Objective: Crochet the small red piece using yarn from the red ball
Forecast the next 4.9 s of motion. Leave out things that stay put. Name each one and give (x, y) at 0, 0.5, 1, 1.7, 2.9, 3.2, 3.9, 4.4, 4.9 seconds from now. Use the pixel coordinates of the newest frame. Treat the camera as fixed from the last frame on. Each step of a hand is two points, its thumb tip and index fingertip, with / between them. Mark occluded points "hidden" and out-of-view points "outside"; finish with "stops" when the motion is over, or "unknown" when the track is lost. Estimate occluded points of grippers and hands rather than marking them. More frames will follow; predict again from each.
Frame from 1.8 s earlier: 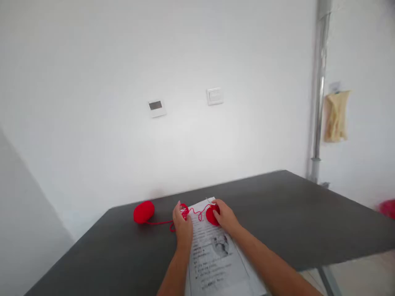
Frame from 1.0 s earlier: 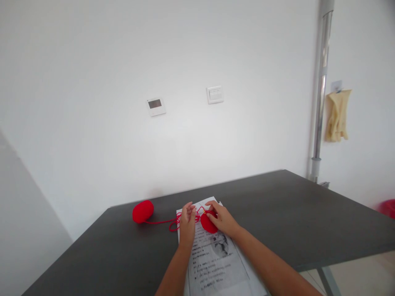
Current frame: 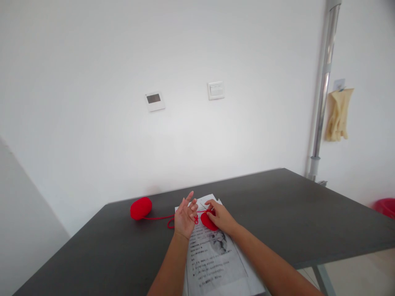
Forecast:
small red crochet piece: (209, 220) (209, 216) (209, 217) (205, 213) (198, 211) (198, 211) (198, 210) (206, 217) (203, 212)
red-handled crochet hook: (212, 211) (214, 206) (213, 209) (211, 207) (210, 208) (211, 208) (207, 202) (219, 206) (216, 209)
left hand: (185, 198)/(192, 192) (196, 200)/(196, 198) (205, 207)/(206, 205) (200, 208)/(198, 197) (194, 203)/(190, 197) (193, 202)/(188, 196) (193, 202)/(187, 195) (203, 207)/(199, 196) (200, 205)/(197, 198)
right hand: (210, 214)/(205, 206) (211, 207)/(208, 200) (211, 208)/(208, 209) (209, 211)/(206, 207) (209, 210)/(207, 210) (209, 210)/(208, 212) (214, 198)/(208, 200) (209, 203)/(208, 205) (208, 207)/(203, 203)

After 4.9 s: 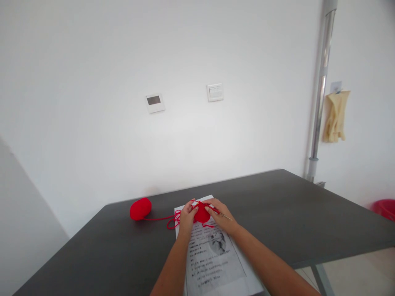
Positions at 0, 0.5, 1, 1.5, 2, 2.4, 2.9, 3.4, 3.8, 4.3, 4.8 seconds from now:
small red crochet piece: (202, 212) (200, 215) (203, 213) (205, 214) (204, 215) (203, 215) (202, 215) (201, 213) (202, 214) (207, 217) (209, 218)
left hand: (199, 206)/(196, 198) (199, 207)/(196, 199) (202, 208)/(199, 202) (201, 210)/(203, 205) (198, 209)/(198, 202) (198, 210)/(197, 202) (197, 210)/(196, 202) (196, 210)/(195, 202) (198, 209)/(196, 202) (202, 209)/(202, 204) (195, 202)/(200, 208)
right hand: (206, 207)/(202, 204) (206, 208)/(202, 206) (209, 205)/(204, 204) (211, 203)/(206, 201) (208, 206)/(204, 205) (209, 205)/(206, 205) (209, 205)/(206, 208) (211, 203)/(207, 204) (219, 212)/(207, 207) (209, 208)/(206, 211) (207, 205)/(209, 212)

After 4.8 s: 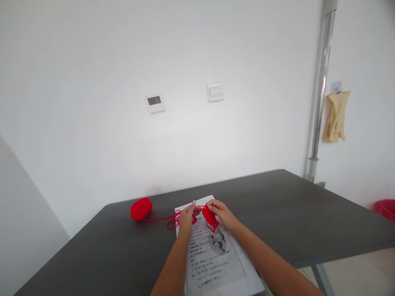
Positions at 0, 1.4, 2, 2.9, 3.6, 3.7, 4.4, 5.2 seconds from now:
small red crochet piece: (210, 218) (207, 216) (208, 220) (204, 221) (203, 221) (202, 221) (205, 217) (205, 216)
left hand: (196, 202)/(200, 208) (204, 208)/(203, 206) (207, 212)/(207, 210) (205, 211)/(204, 210) (205, 209)/(206, 210) (206, 210)/(206, 210) (206, 212)/(207, 211) (207, 213)/(207, 213)

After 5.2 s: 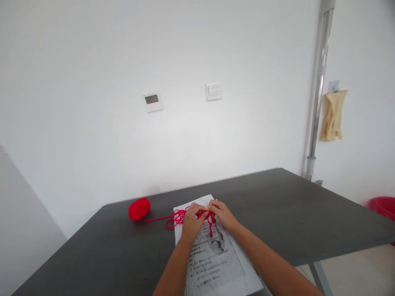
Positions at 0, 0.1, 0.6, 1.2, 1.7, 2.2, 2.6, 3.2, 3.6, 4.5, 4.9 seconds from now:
red-handled crochet hook: hidden hidden hidden hidden hidden hidden (212, 216) (211, 213) (213, 206) (218, 198) (216, 198)
small yellow stitch marker: (208, 209) (208, 208) (206, 206) (205, 207) (205, 207) (207, 207) (215, 204) hidden hidden (215, 211) (215, 211)
left hand: (206, 212)/(206, 212) (205, 212)/(206, 212) (203, 211)/(204, 210) (203, 211)/(205, 211) (205, 211)/(206, 213) (203, 210)/(205, 213) (197, 207)/(197, 208) stops
right hand: (209, 207)/(212, 213) (209, 207)/(212, 212) (210, 203)/(209, 204) (208, 206)/(209, 211) (208, 206)/(209, 210) (208, 209)/(210, 213) (215, 203)/(215, 207) (211, 214)/(213, 214) (214, 208)/(214, 211) (214, 195)/(216, 197) (212, 196)/(212, 199)

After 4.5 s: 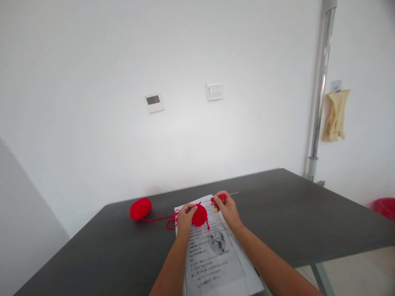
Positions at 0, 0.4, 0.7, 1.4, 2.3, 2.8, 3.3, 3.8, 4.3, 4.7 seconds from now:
red-handled crochet hook: (218, 198) (217, 198) (216, 200) (220, 213) (230, 216) (235, 218) (228, 209) (238, 224) (244, 234) (241, 230)
left hand: (197, 207)/(197, 208) (198, 206)/(197, 208) (198, 206)/(198, 207) (202, 207)/(201, 207) (199, 198)/(200, 198) (195, 198)/(196, 198) (193, 200)/(194, 201) (193, 199)/(194, 200) (195, 201)/(195, 202) (197, 202)/(198, 205)
right hand: (214, 195)/(216, 197) (213, 196)/(213, 199) (211, 198)/(211, 202) (208, 208)/(206, 211) (211, 206)/(209, 207) (215, 208)/(212, 213) (214, 207)/(216, 202) (234, 208)/(223, 220) (233, 230)/(232, 241) (231, 226)/(229, 239)

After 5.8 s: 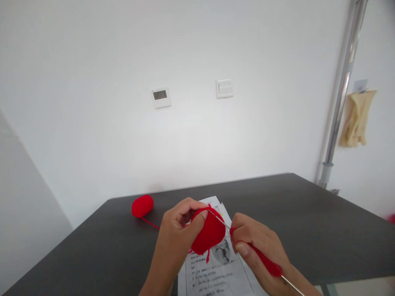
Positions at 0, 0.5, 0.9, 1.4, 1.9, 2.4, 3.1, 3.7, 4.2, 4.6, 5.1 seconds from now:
small red crochet piece: (207, 231) (209, 231) (209, 236) (210, 243) (212, 243) (212, 242) (205, 226) (218, 207) (213, 214) (208, 219) (205, 223)
red-handled crochet hook: (257, 252) (248, 264) (260, 244) (266, 237) (265, 243) (269, 251) (232, 236) (224, 196) (219, 202) (216, 208) (213, 206)
left hand: (207, 212)/(210, 213) (206, 213)/(209, 213) (212, 217)/(210, 217) (210, 219)/(211, 221) (210, 219)/(213, 223) (208, 220)/(212, 223) (204, 211)/(208, 214) (203, 194)/(205, 193) (207, 209)/(206, 211) (201, 206)/(201, 207) (197, 204)/(198, 205)
right hand: (239, 246)/(234, 257) (226, 249)/(223, 257) (241, 231)/(243, 254) (252, 221)/(252, 248) (252, 224)/(237, 232) (249, 235)/(238, 244) (218, 228)/(210, 221) (220, 184)/(213, 192) unknown

